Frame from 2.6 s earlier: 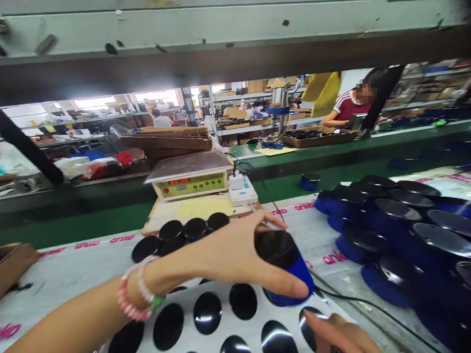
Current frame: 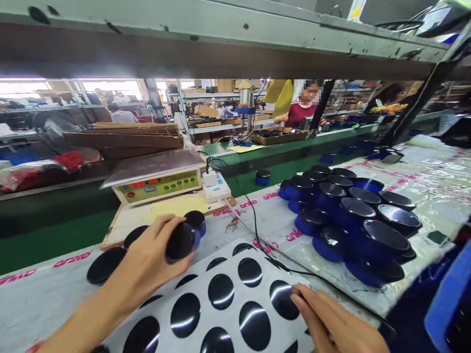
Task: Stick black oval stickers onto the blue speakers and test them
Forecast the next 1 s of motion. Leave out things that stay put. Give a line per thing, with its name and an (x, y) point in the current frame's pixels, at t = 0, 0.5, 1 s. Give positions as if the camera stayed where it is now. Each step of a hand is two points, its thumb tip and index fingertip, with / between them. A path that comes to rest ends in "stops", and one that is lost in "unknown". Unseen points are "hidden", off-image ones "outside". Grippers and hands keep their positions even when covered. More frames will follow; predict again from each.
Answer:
left hand: (198, 261)/(200, 232) (301, 207)/(290, 170) (232, 240)/(253, 242)

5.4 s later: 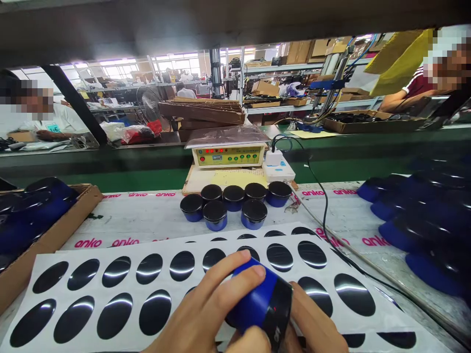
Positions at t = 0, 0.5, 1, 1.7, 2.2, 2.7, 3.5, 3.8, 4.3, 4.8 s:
blue speaker with black top: hidden (286, 220) (281, 210) stops
blue speaker with black top: hidden hidden hidden (307, 241) (277, 255) (289, 269) (293, 212) (313, 209) (309, 209) (304, 209)
blue speaker with black top: (192, 207) (192, 207) (192, 207) (192, 207) (192, 207) (192, 207) (192, 207) (192, 207) (189, 207) (167, 201)
black test cable with plug: hidden hidden hidden (365, 269) (320, 275) (319, 297) (318, 233) (354, 225) hidden hidden

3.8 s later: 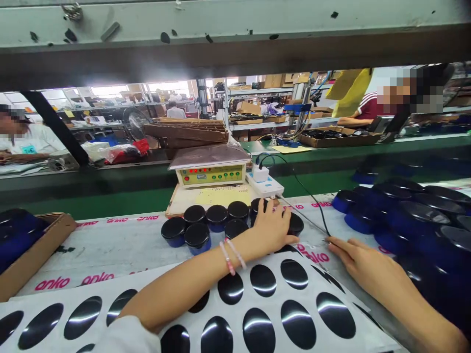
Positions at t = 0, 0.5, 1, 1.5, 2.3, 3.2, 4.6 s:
blue speaker with black top: (174, 231) (171, 232) (148, 228) (146, 235) (163, 231) stops
blue speaker with black top: (194, 215) (194, 215) (188, 215) (162, 217) (162, 216) (154, 239) (182, 248)
left hand: (303, 246)/(296, 212) (175, 242)/(173, 218) (159, 232)/(146, 215) (155, 240)/(144, 217) (156, 236)/(138, 207) (156, 255)/(153, 223) (187, 265)/(181, 240)
right hand: (329, 245)/(322, 244) (216, 218)/(215, 203) (170, 224)/(165, 207) (143, 225)/(141, 220) (154, 218)/(150, 207) (151, 245)/(155, 219) outside/(213, 329)

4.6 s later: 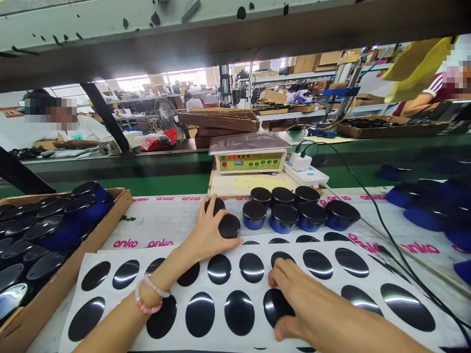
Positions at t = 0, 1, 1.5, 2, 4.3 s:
blue speaker with black top: (214, 207) (214, 207) (214, 207) (214, 207) (278, 264)
blue speaker with black top: (229, 227) (270, 267) (263, 265) (265, 263) (189, 177)
black oval sticker: (278, 307) (274, 271) (268, 269) (269, 269) (187, 174)
left hand: (238, 241)/(230, 219) (287, 323)/(276, 260) (288, 321)/(276, 260) (288, 313)/(275, 258) (280, 294)/(285, 242)
right hand: (283, 327)/(275, 297) (287, 262)/(294, 281) (282, 263)/(290, 280) (282, 263)/(290, 278) (399, 283)/(398, 289)

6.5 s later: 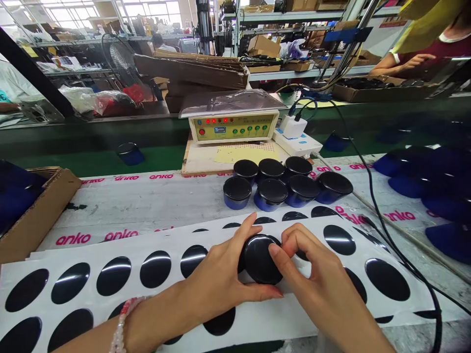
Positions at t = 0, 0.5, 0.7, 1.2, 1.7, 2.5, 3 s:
blue speaker with black top: (302, 190) (302, 190) (302, 190) (302, 190) (302, 190) (303, 192) (314, 192)
blue speaker with black top: (333, 187) (333, 187) (333, 187) (335, 186) (371, 182) (165, 191) (163, 193)
blue speaker with black top: (261, 259) (273, 265) (201, 176) (142, 132) stops
blue speaker with black top: (237, 192) (237, 192) (237, 192) (237, 192) (237, 192) (237, 192) (247, 201)
black oval sticker: (263, 259) (274, 265) (199, 170) (136, 120) stops
left hand: (280, 299)/(255, 211) (272, 294)/(289, 264) (190, 167)/(188, 147) (211, 151)/(213, 140) (266, 224)/(270, 179) (180, 194)/(166, 174) (259, 212)/(262, 189)
right hand: (276, 243)/(290, 264) (327, 237)/(358, 268) (373, 213)/(374, 215) (326, 187)/(314, 174) (375, 173)/(358, 165) (299, 196)/(293, 174) (306, 191)/(298, 181)

